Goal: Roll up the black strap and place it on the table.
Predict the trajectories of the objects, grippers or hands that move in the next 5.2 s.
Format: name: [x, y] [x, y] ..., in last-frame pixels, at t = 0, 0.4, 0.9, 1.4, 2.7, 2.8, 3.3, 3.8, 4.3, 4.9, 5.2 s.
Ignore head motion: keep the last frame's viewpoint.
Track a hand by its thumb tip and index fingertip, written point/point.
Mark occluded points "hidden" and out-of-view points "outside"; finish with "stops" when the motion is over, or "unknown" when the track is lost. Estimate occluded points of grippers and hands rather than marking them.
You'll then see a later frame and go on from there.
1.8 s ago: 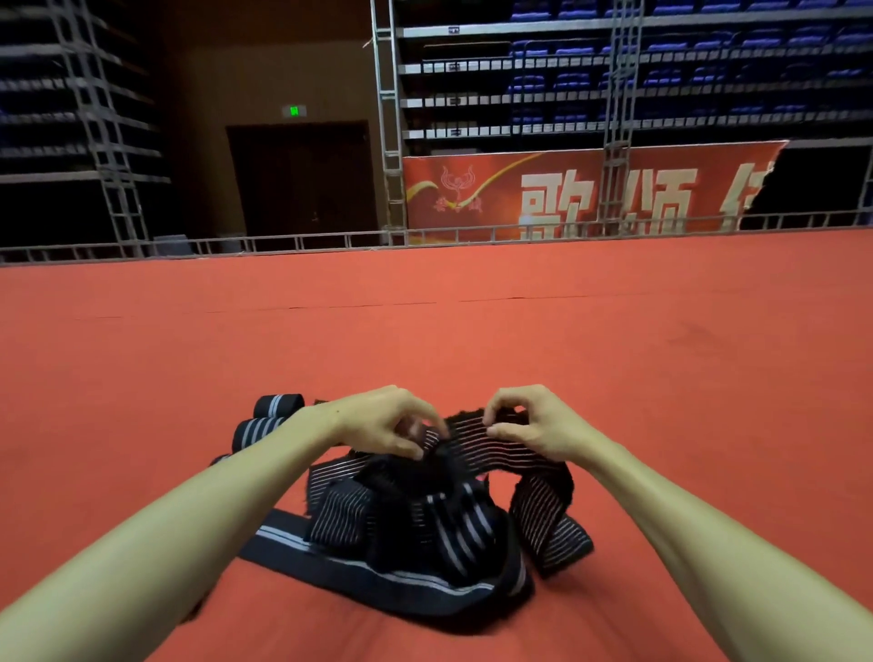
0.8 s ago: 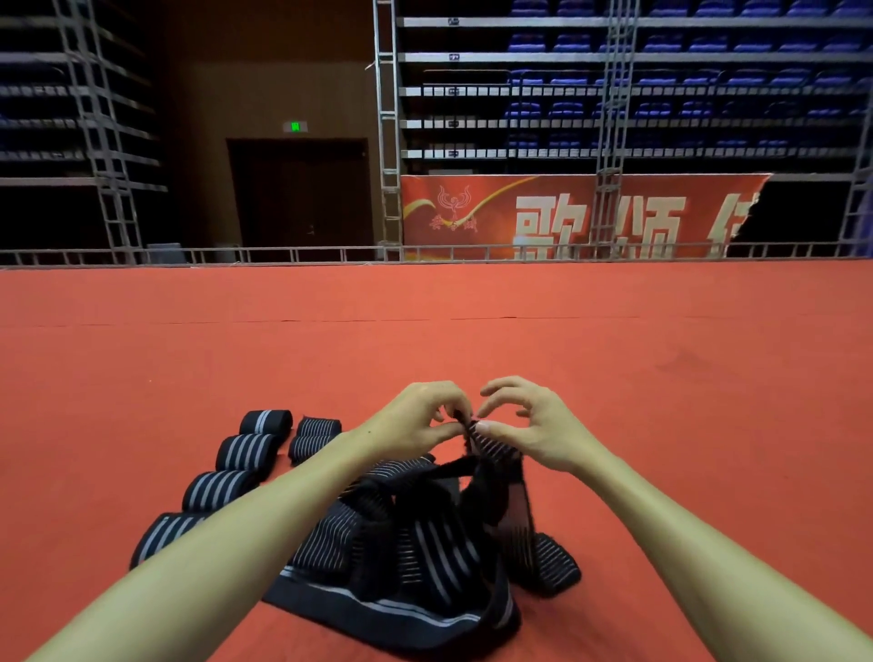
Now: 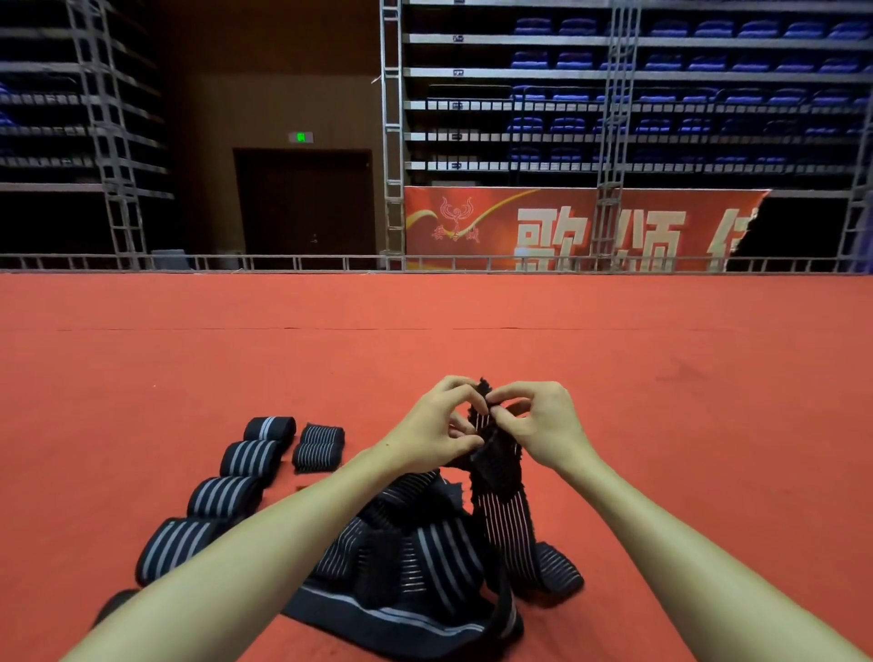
black strap with thin white stripes: [505, 508] [515, 489] [508, 484] [512, 496] [559, 410] [565, 406] [616, 449] [595, 536] [570, 539] [569, 544] [569, 537]
black strap with thin white stripes: [416, 489] [416, 476] [402, 449] [418, 482] [403, 519] [403, 519] [403, 519] [403, 519] [412, 565] stops
left hand: [479, 437]/[483, 415] [435, 423]/[455, 432] [413, 388]/[437, 401] [438, 434]/[448, 418] [532, 473]/[555, 393] [530, 481]/[558, 401] [595, 534]/[624, 469] [579, 572]/[575, 542] [388, 474]/[361, 475] [377, 499]/[387, 458] [393, 432]/[403, 424]
right hand: [497, 409]/[484, 402] [523, 394]/[509, 386] [501, 388]/[491, 372] [492, 388]/[483, 378] [571, 300]/[573, 266] [584, 296]/[588, 264] [627, 322]/[631, 287] [606, 433]/[606, 405] [557, 445]/[558, 419] [558, 451]/[557, 425] [547, 439]/[546, 414]

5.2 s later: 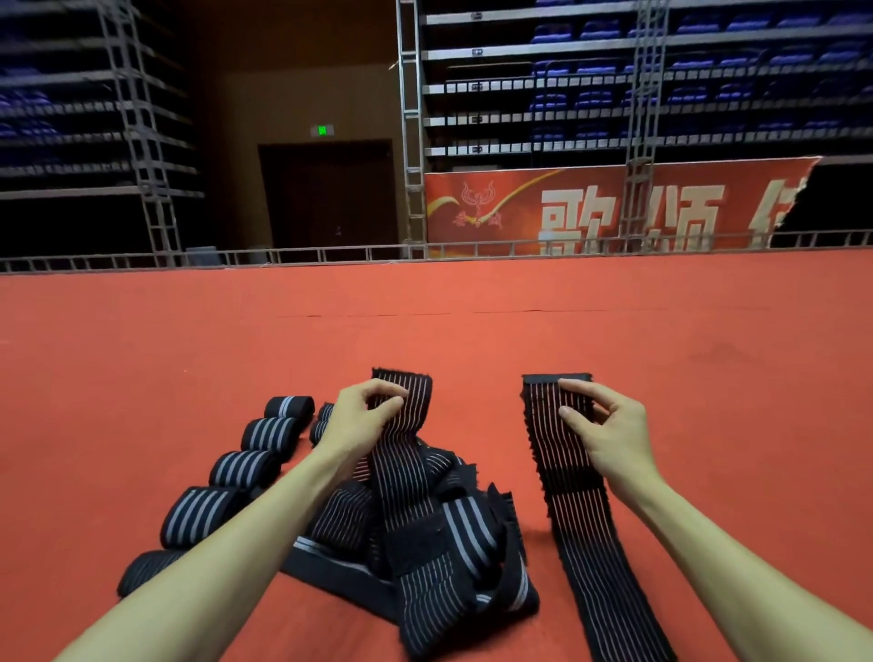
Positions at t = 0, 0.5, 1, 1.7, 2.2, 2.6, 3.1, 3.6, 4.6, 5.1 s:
black strap with thin white stripes: [580, 505] [583, 510] [576, 521] [582, 516] [584, 511] [577, 501] [558, 458] [604, 456] [598, 473] [601, 482]
black strap with thin white stripes: [413, 519] [416, 528] [393, 519] [381, 526] [382, 520] [398, 502] [505, 459] [571, 448] [584, 450] [593, 461]
left hand: [399, 401]/[409, 393] [381, 464]/[378, 420] [467, 612]/[459, 585] [409, 458]/[388, 451] [392, 435]/[415, 440] [432, 409]/[431, 390] [501, 305]/[508, 298] [539, 290]/[544, 283] [534, 297]/[546, 289] [541, 298]/[550, 288]
right hand: [557, 407]/[555, 380] [570, 408]/[566, 380] [560, 425]/[553, 398] [561, 406]/[554, 381] [558, 397]/[552, 370] [561, 377]/[560, 349] [571, 290]/[555, 292] [584, 286]/[572, 277] [601, 274]/[599, 286] [593, 290]/[598, 275]

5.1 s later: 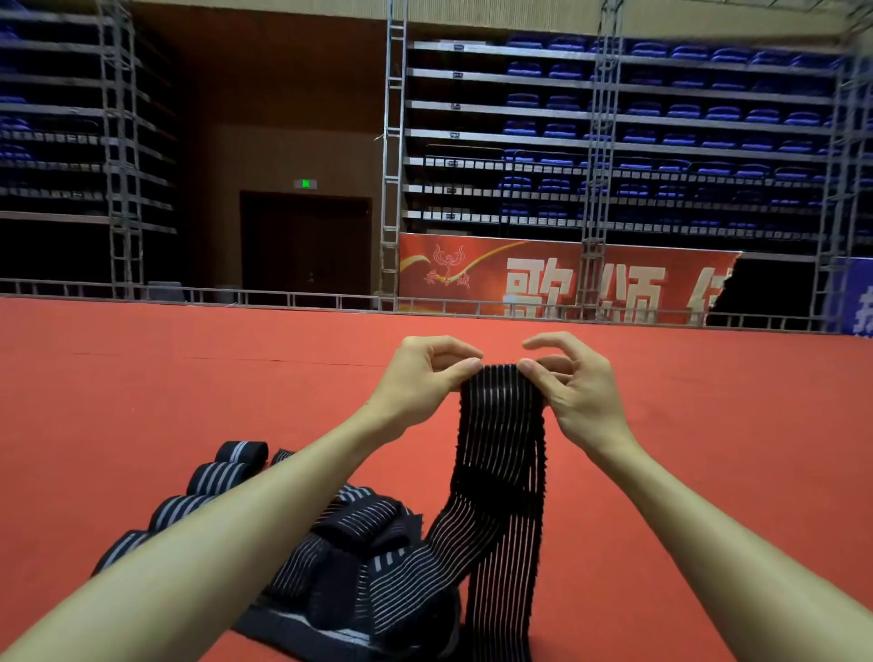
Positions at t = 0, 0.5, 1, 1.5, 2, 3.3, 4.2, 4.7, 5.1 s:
black strap with thin white stripes: [516, 525] [515, 535] [518, 516] [534, 497] [542, 454] [534, 562] [539, 597] [541, 597] [550, 594]
black strap with thin white stripes: [484, 494] [487, 500] [484, 475] [510, 467] [541, 454] [534, 562] [539, 597] [541, 597] [550, 594]
left hand: [476, 365]/[483, 357] [483, 382]/[480, 368] [502, 392]/[489, 310] [512, 461]/[519, 373] [542, 568]/[539, 466] [533, 643]/[524, 606] [521, 519]/[524, 519] [523, 521]/[535, 513] [536, 508]/[540, 520]
right hand: [516, 361]/[518, 351] [514, 367]/[523, 368] [521, 349]/[526, 334] [528, 330]/[537, 311] [552, 315]/[563, 296] [543, 463]/[544, 447] [550, 515]/[553, 499] [552, 521]/[552, 523] [561, 526]/[559, 521]

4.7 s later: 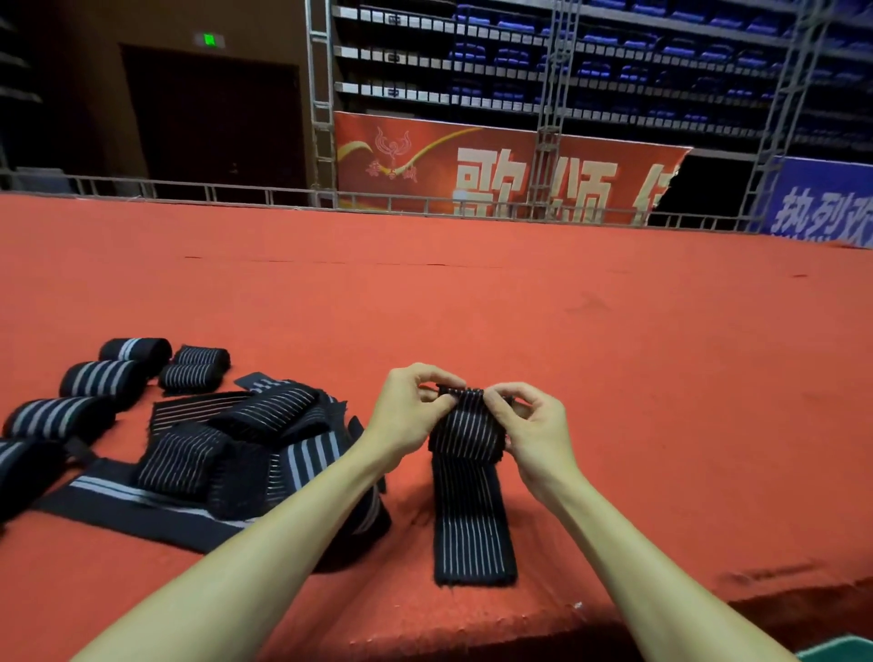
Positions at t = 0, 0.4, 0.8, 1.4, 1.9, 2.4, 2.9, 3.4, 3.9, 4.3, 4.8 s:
left hand: [453, 396]/[465, 386] [466, 381]/[470, 393] [467, 398]/[459, 381] [474, 385]/[477, 380] [468, 394]/[466, 375] [469, 398]/[468, 385] [459, 377]/[468, 365] [463, 391]/[468, 377] [466, 380]/[467, 380] [451, 393]/[453, 370] [447, 354]/[446, 358]
right hand: [483, 394]/[483, 395] [492, 397]/[489, 392] [487, 395]/[488, 387] [485, 397]/[492, 384] [482, 401]/[493, 379] [477, 392]/[483, 383] [470, 393]/[477, 377] [482, 388]/[488, 379] [479, 401]/[494, 379] [473, 372]/[474, 368] [460, 375]/[465, 362]

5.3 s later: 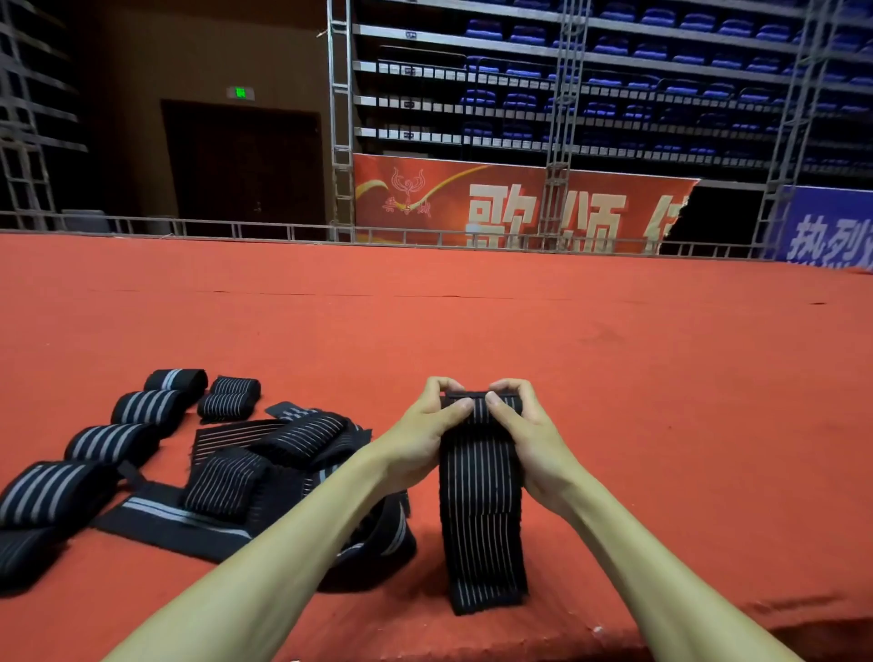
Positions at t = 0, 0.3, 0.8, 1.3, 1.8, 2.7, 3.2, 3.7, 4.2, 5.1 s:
black strap with thin white stripes: [482, 478] [474, 463] [468, 466] [480, 462] [478, 454] [478, 439] [481, 428] [476, 446] [449, 445] [313, 346]
black strap with thin white stripes: [482, 478] [474, 463] [468, 466] [480, 462] [478, 454] [478, 439] [481, 428] [476, 446] [449, 445] [313, 346]
left hand: [471, 401]/[466, 395] [472, 420]/[468, 388] [468, 402]/[470, 407] [466, 403]/[471, 410] [471, 431]/[475, 399] [455, 401]/[463, 418] [461, 424]/[446, 381] [457, 450]/[465, 419] [435, 443]/[437, 426] [301, 350]/[306, 337]
right hand: [482, 395]/[484, 390] [476, 401]/[482, 396] [473, 425]/[483, 399] [478, 424]/[483, 405] [477, 412]/[479, 401] [474, 423]/[483, 401] [475, 420]/[484, 392] [471, 453]/[484, 410] [453, 439]/[458, 429] [321, 350]/[324, 336]

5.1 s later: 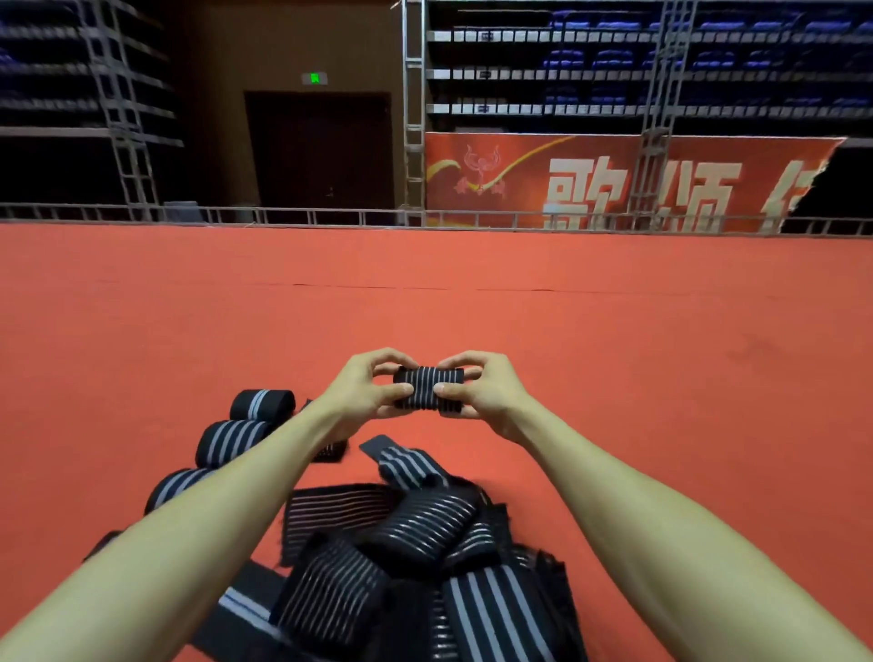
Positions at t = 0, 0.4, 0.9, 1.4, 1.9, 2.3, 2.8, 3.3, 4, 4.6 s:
black strap with thin white stripes: [428, 388] [409, 406] [416, 422] stops
black strap with thin white stripes: [428, 388] [409, 406] [416, 422] stops
black strap with wide grey stripes: [416, 471] [416, 471] [416, 471] [422, 499] [423, 500] [421, 496] [460, 461] [487, 385] [544, 343] [557, 332]
left hand: [411, 391]/[418, 374] [395, 409]/[400, 396] [402, 421]/[407, 408] [405, 457]/[407, 446] [408, 461]/[408, 438] [406, 446]/[404, 435] [412, 409]/[413, 394] [495, 283]/[480, 237] [630, 212]/[630, 167] [700, 151]/[727, 96]
right hand: [437, 393]/[440, 373] [412, 407]/[413, 395] [417, 417]/[420, 409] [414, 457]/[417, 444] [413, 468]/[408, 445] [413, 463]/[406, 440] [442, 419]/[424, 398] [503, 306]/[498, 276] [654, 160]/[642, 113] [705, 138]/[729, 55]

